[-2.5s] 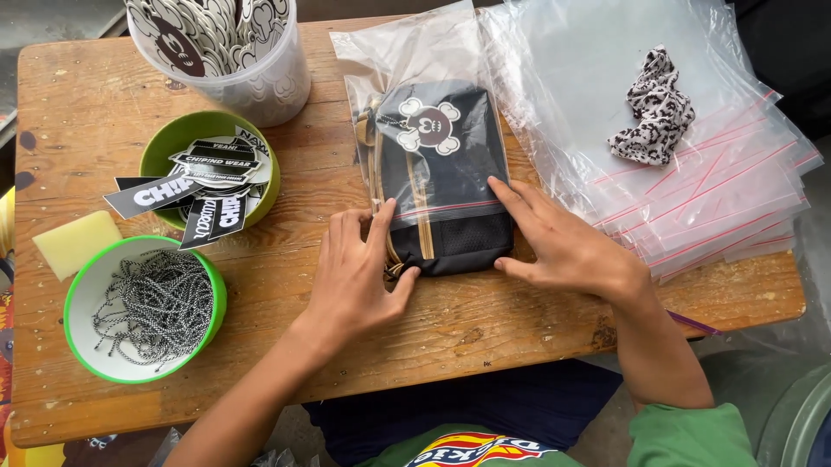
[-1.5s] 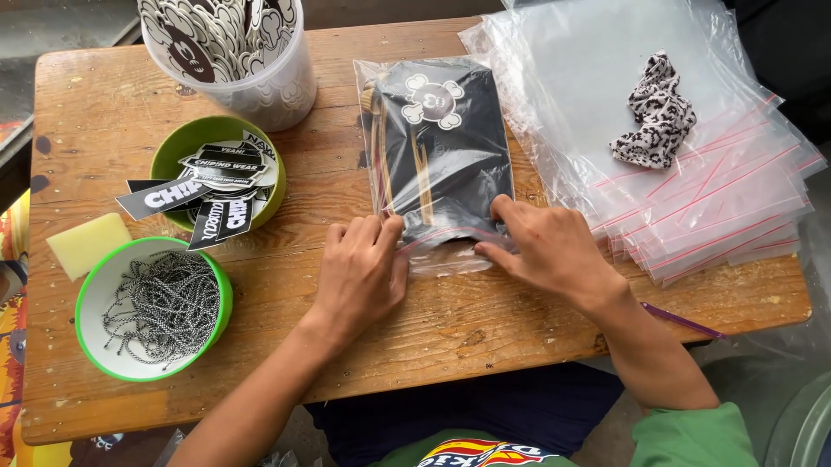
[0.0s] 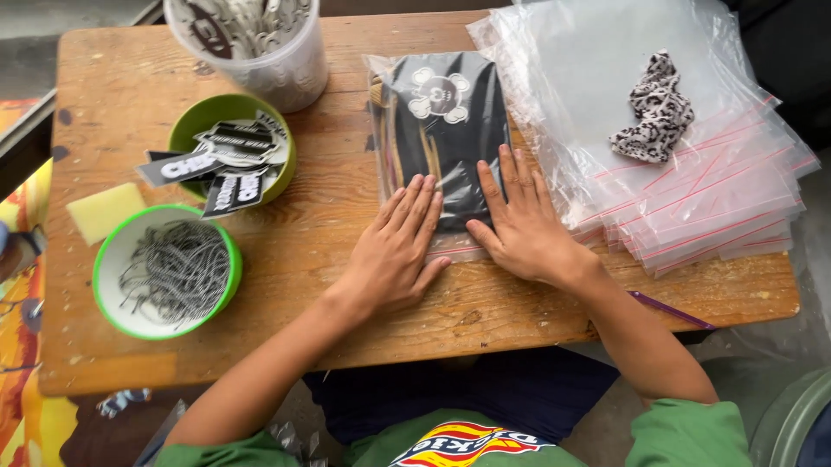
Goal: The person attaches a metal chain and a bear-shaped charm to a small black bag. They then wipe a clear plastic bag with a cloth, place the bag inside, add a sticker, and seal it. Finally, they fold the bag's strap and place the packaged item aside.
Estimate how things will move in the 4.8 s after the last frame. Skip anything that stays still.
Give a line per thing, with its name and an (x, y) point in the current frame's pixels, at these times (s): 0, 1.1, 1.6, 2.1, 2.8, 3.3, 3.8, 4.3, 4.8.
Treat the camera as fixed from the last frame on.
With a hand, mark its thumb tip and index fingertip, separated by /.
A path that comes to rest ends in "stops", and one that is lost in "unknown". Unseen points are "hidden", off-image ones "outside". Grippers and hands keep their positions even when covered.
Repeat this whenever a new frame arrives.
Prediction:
small CHIPIND sticker: hidden hidden hidden hidden hidden hidden (261, 163) (448, 172) (524, 286)
bunch of black-and-white stickers: (227, 162) (218, 161) (219, 143) (221, 140) (223, 138) (220, 140) (219, 150) (228, 157) (228, 157)
left hand: (453, 260)/(441, 194) (204, 241)/(204, 222) (207, 222)/(206, 154) (208, 218)/(197, 143) (217, 214)/(208, 145) (218, 212)/(209, 146) (219, 221)/(213, 178) (397, 260)/(396, 216) (447, 228)/(440, 236)
right hand: (467, 226)/(478, 165) (238, 199)/(229, 175) (241, 187)/(253, 173) (271, 230)/(273, 195) (261, 209)/(256, 192) (251, 171)/(243, 164) (255, 176)/(247, 174) (472, 168)/(468, 157) (553, 303)/(558, 290)

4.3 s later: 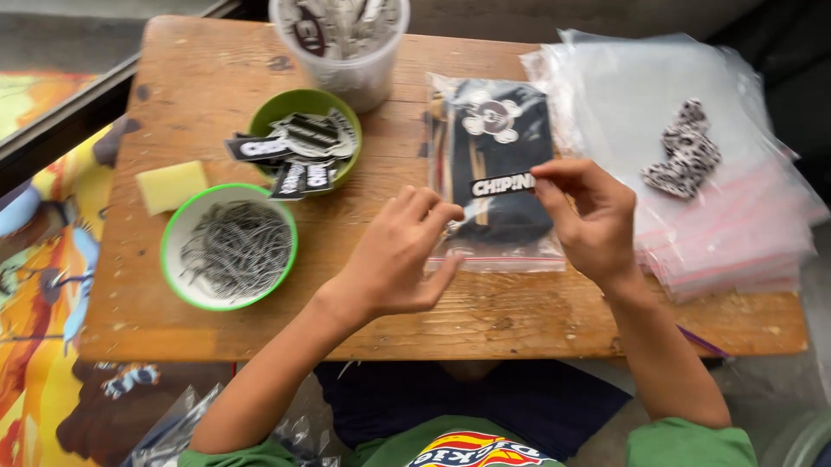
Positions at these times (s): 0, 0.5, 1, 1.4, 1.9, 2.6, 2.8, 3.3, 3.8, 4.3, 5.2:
small CHIPIND sticker: (504, 184) (571, 294) (516, 185) (503, 184) stops
purple toothbrush: (695, 339) (695, 339) (695, 339) (695, 339) (695, 339) (695, 339) (695, 339) (717, 311) (701, 306) stops
left hand: (457, 258)/(463, 217) (502, 235)/(495, 241) (507, 251)/(511, 253) (494, 254)/(507, 252) (472, 261)/(501, 244) (495, 255)/(503, 239) (500, 257)/(508, 242) (504, 251)/(512, 240) (503, 250)/(506, 242) (492, 235)/(498, 229) (494, 245)/(492, 242)
right hand: (536, 181)/(536, 170) (594, 315)/(600, 302) (479, 261)/(509, 210) (474, 268)/(496, 208) (574, 267)/(578, 260) (580, 253)/(576, 262) (589, 245)/(583, 250) (677, 300)/(665, 291) (624, 279)/(622, 272) (572, 248)/(570, 254) (557, 261)/(560, 271)

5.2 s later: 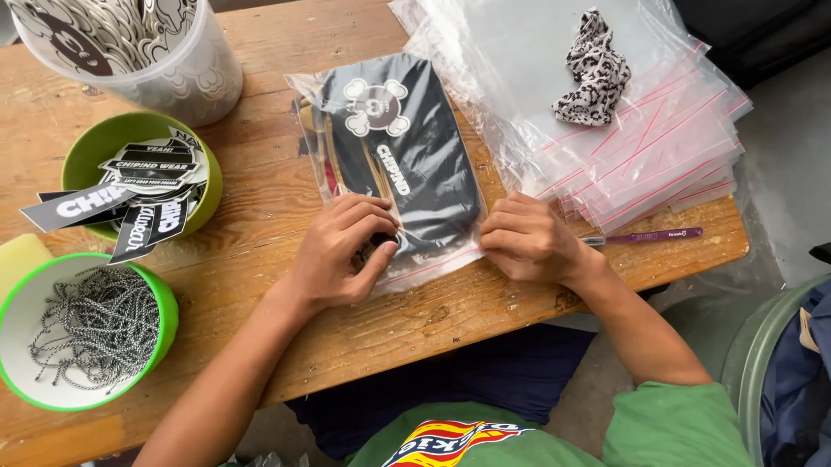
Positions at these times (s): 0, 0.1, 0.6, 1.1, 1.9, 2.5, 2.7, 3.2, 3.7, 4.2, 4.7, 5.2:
clear zip bag with red seal: (392, 171) (391, 180) (394, 185) stops
left hand: (397, 245)/(398, 239) (391, 246)/(396, 234) (398, 242)/(405, 216) stops
right hand: (475, 240)/(480, 250) (474, 246)/(480, 254) (469, 257)/(478, 268) (464, 263)/(468, 267) (460, 262)/(455, 264) (459, 267)/(453, 270) (448, 264)/(450, 266) (448, 275)/(444, 273) (433, 277)/(440, 275) (427, 279)/(436, 272) (425, 279)/(431, 278) (423, 279)/(423, 279)

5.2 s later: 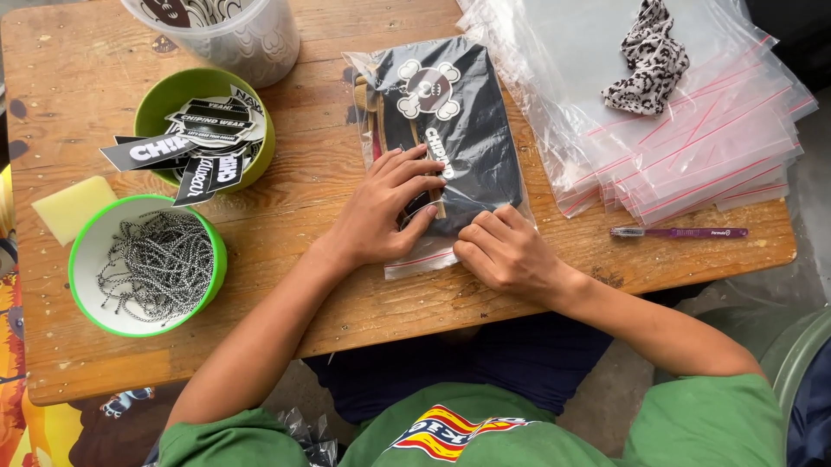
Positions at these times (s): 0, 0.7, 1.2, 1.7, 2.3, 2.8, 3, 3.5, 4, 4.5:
left hand: (434, 211)/(445, 189) (431, 207)/(445, 181) (429, 209)/(443, 184) (430, 209)/(442, 183) (430, 208)/(440, 183) (430, 207)/(438, 183) (430, 206)/(438, 181) (429, 206)/(440, 181) (428, 205)/(440, 181) (419, 220)/(432, 201)
right hand: (459, 245)/(458, 246) (454, 245)/(452, 246) (441, 247)/(447, 248) (451, 250)/(452, 250) (436, 258)/(443, 255) (429, 255)/(431, 255) (423, 253)/(428, 252) (420, 253)/(423, 252) (413, 257)/(417, 254) (422, 262)/(436, 236)

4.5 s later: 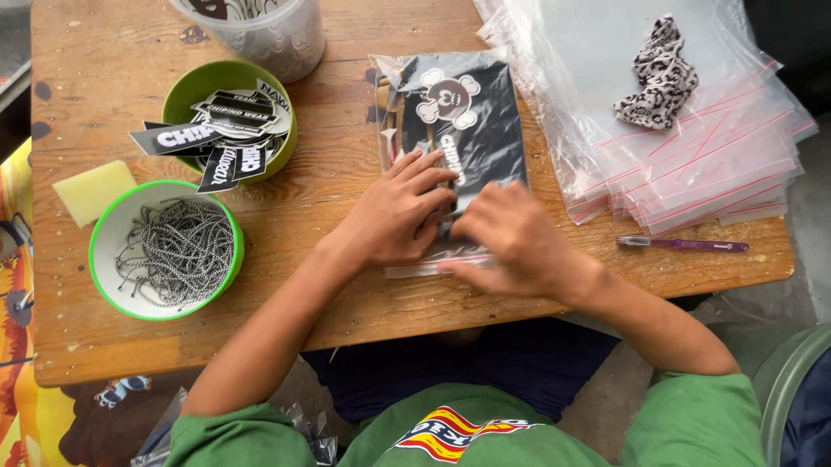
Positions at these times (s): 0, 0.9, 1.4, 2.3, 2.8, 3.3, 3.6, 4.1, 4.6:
black pouch with tan zippers and bear charm: (452, 145) (493, 174) (458, 205) (425, 207) (423, 210) (439, 221) stops
clear zip bag with red seal: (452, 161) (477, 177) (450, 213) (417, 214) (416, 217) (428, 224) stops
left hand: (436, 219)/(450, 201) (472, 260)/(496, 212) (415, 186)/(426, 164) (432, 214)/(433, 148) (432, 213)/(432, 145) (433, 281)/(441, 250) stops
right hand: (440, 259)/(455, 234) (558, 143)/(582, 134) (472, 197)/(444, 179) (415, 250)/(426, 165) (419, 248)/(424, 166) (371, 169)/(362, 155) (344, 175)/(354, 176) (351, 183)/(364, 178) (362, 189)/(379, 181)

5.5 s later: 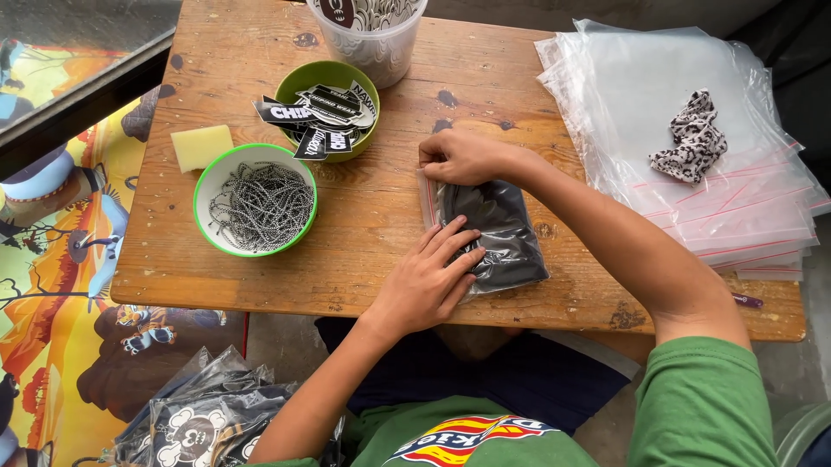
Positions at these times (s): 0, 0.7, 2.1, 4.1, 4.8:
black pouch with tan zippers and bear charm: (488, 231) (488, 227) (431, 312) hidden hidden
clear zip bag with red seal: (482, 231) (482, 228) (414, 313) hidden hidden
left hand: (474, 275)/(488, 251) (436, 239)/(416, 211) (284, 329)/(240, 293) outside (709, 200)/(723, 165)
right hand: (429, 171)/(435, 174) (450, 213)/(487, 137) (586, 264)/(584, 247) outside outside

